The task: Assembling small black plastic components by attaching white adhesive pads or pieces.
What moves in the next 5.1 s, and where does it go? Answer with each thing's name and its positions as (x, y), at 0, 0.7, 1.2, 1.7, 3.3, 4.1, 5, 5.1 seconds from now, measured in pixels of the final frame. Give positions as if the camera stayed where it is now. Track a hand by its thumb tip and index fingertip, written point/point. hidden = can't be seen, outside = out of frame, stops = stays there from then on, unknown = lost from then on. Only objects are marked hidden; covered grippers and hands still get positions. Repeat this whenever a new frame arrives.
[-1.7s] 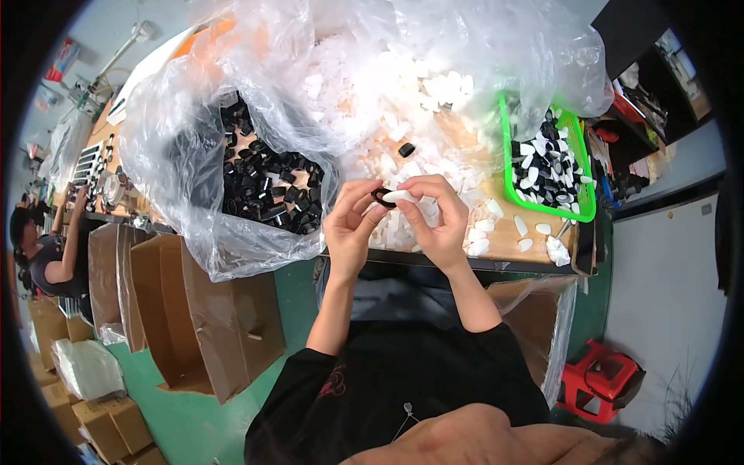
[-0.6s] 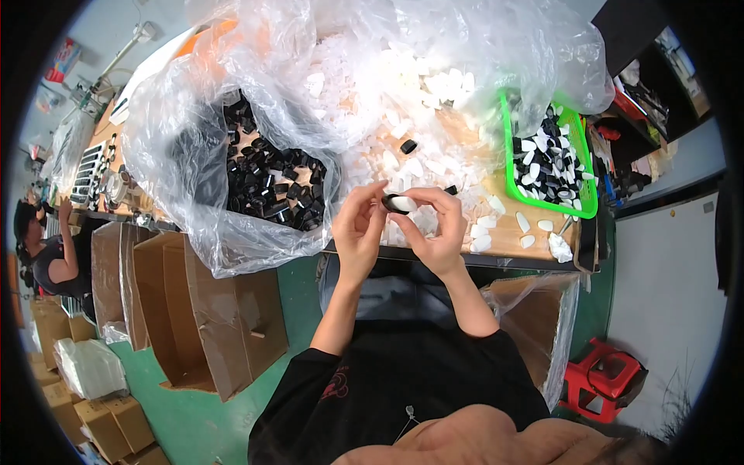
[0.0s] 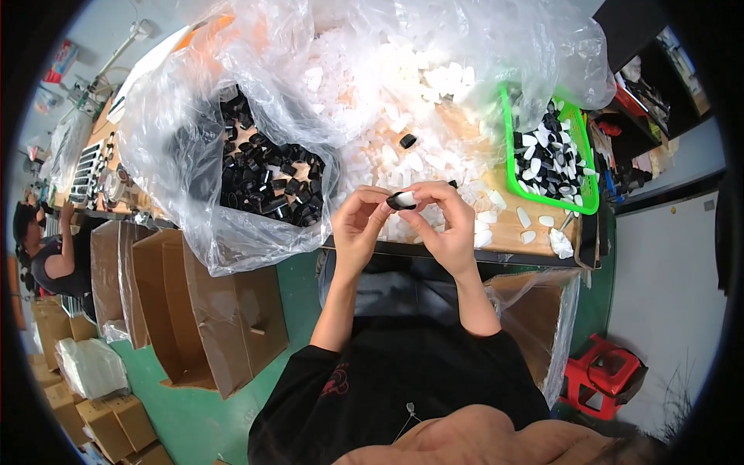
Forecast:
black oval plastic shell: (400, 200) (413, 195) (414, 196) (415, 200) (394, 206) (399, 207) (410, 208) (410, 207)
left hand: (389, 206)/(390, 202) (406, 206)/(400, 201) (391, 209)/(389, 213) (407, 209)/(408, 210) (392, 217)/(389, 199) (402, 217)/(399, 193) (406, 217)/(413, 197) (409, 219)/(415, 198)
right hand: (403, 214)/(416, 197) (420, 204)/(423, 191) (417, 207)/(416, 197) (421, 210)/(418, 202) (433, 176)/(431, 172) (420, 209)/(413, 203) (430, 206)/(425, 197) (426, 208)/(417, 202)

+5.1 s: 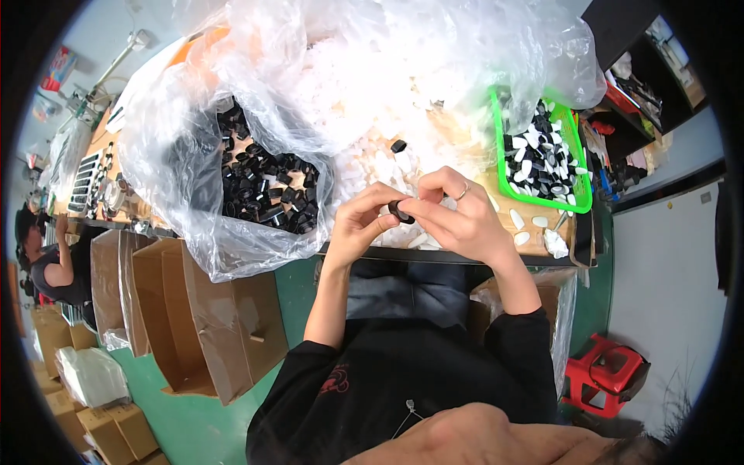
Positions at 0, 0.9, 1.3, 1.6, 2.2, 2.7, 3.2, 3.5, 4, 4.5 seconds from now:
black oval plastic shell: (401, 212) (394, 208) (400, 213) (403, 214) (387, 210) (376, 210) (387, 212) (403, 210) (410, 222) (440, 196)
white oval insert: (400, 212) (394, 208) (392, 209) (390, 210) (387, 211) (376, 212) (387, 212) hidden hidden hidden
left hand: (401, 223)/(406, 202) (390, 218)/(390, 200) (399, 223)/(399, 202) (401, 224)/(400, 203) (386, 220)/(382, 205) (376, 218)/(370, 205) (383, 221)/(381, 204) (397, 221)/(398, 200) (401, 229)/(405, 216) (390, 222)/(383, 195)
right hand: (417, 212)/(407, 206) (428, 205)/(419, 195) (413, 218)/(415, 211) (419, 220)/(410, 215) (418, 159)/(409, 154) (364, 188)/(360, 178) (482, 206)/(483, 204) (427, 222)/(423, 217) (409, 232)/(411, 214) (450, 206)/(447, 191)

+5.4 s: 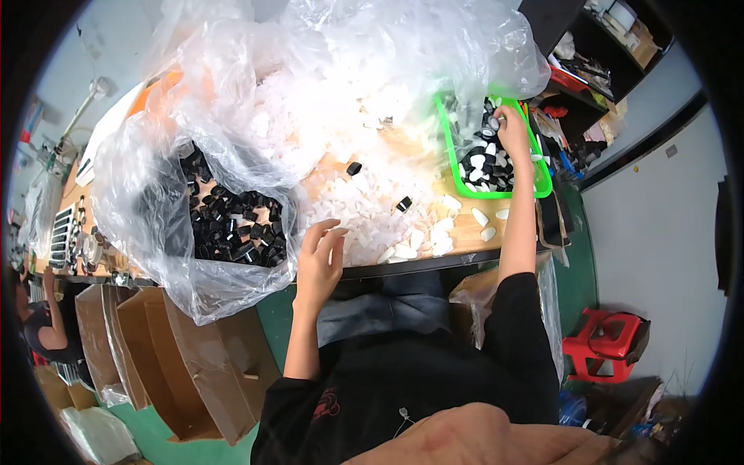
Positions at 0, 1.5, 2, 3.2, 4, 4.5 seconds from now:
black oval plastic shell: hidden (260, 216) (321, 209) (346, 218) (359, 222) (361, 222)
white oval insert: hidden hidden (391, 120) (357, 220) (344, 226) (346, 229)
left hand: (341, 240)/(346, 232) (267, 217)/(256, 205) (310, 219)/(308, 203) (334, 226)/(336, 215) (331, 223)/(337, 221) (340, 231)/(342, 234)
right hand: (499, 125)/(495, 118) (387, 140)/(382, 138) (386, 134)/(392, 121) (358, 228)/(367, 219) (359, 239)/(371, 220) (364, 237)/(365, 222)

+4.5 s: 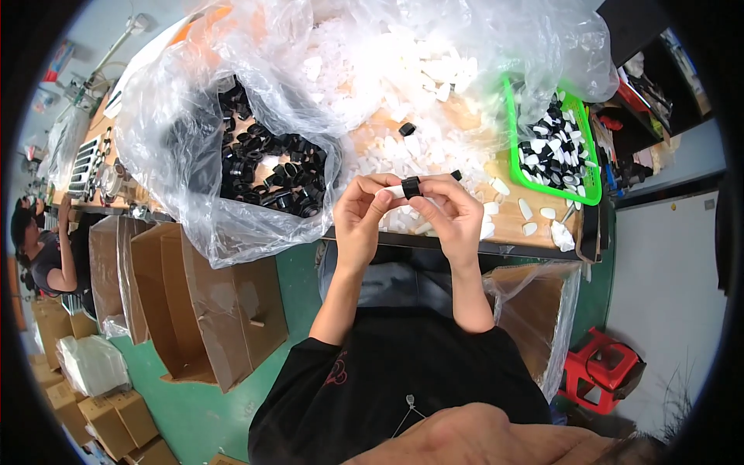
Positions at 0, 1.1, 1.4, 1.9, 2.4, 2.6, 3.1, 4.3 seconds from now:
black oval plastic shell: (412, 187) (417, 186) (401, 202) (392, 197) (397, 195) (400, 196) (411, 207) (405, 196)
left hand: (388, 192)/(389, 196) (394, 190)/(396, 194) (402, 210)/(402, 196) (391, 209)/(391, 189) (395, 204)/(395, 187) (400, 207)/(396, 188) (413, 216)/(409, 196) (404, 207)/(402, 186)
right hand: (412, 204)/(417, 188) (420, 198)/(418, 187) (411, 216)/(409, 204) (464, 164)/(465, 163) (453, 163)/(450, 158) (435, 199)/(438, 193) (426, 215)/(424, 207) (425, 202)/(420, 197)

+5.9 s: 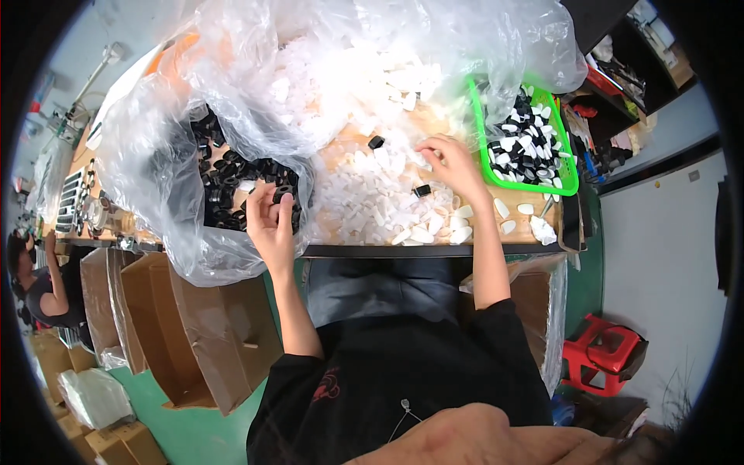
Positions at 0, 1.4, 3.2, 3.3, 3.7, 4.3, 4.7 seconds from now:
black oval plastic shell: (279, 195) (353, 194) (380, 197) (381, 196) (383, 197) (375, 199) (366, 204)
white oval insert: hidden (373, 183) (370, 210) (370, 210) (373, 206) (365, 209) (366, 205)
left hand: (286, 196)/(277, 187) (345, 203)/(345, 185) (363, 212)/(364, 213) (363, 211)/(365, 212) (370, 205)/(370, 208) (372, 207)/(371, 197) (366, 212)/(359, 194)
right hand: (425, 153)/(420, 150) (383, 180)/(389, 173) (386, 207)/(383, 199) (386, 207)/(384, 199) (389, 202)/(384, 194) (383, 204)/(380, 200) (390, 153)/(395, 151)

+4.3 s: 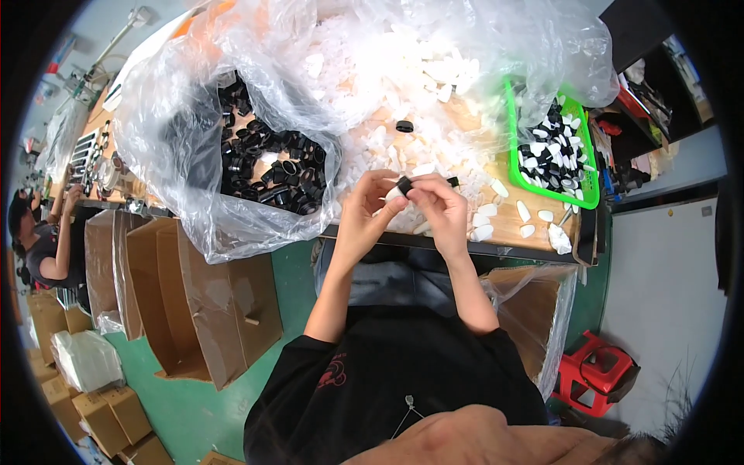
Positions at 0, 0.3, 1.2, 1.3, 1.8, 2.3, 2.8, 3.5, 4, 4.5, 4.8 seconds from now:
black oval plastic shell: (405, 185) (394, 188) (392, 195) (393, 197) (387, 199) (389, 192) (385, 189) (394, 193) (408, 197) (407, 204) (415, 205)
white oval insert: (393, 193) (394, 190) hidden hidden hidden (389, 193) (385, 190) (394, 194) (408, 197) hidden hidden
left hand: (401, 192)/(400, 182) (393, 197)/(388, 177) (398, 204)/(390, 184) (399, 205)/(390, 186) (394, 206)/(387, 189) (393, 199)/(386, 186) (388, 198)/(380, 185) (394, 201)/(393, 185) (409, 208)/(406, 190) (413, 211)/(415, 193) (411, 211)/(413, 205)
right hand: (412, 191)/(409, 186) (421, 141)/(425, 140) (413, 203)/(407, 196) (414, 205)/(404, 198) (409, 202)/(400, 195) (437, 104)/(434, 96) (451, 111)/(449, 106) (470, 199)/(470, 192) (461, 183)/(457, 172) (418, 203)/(422, 195) (419, 207)/(416, 191)

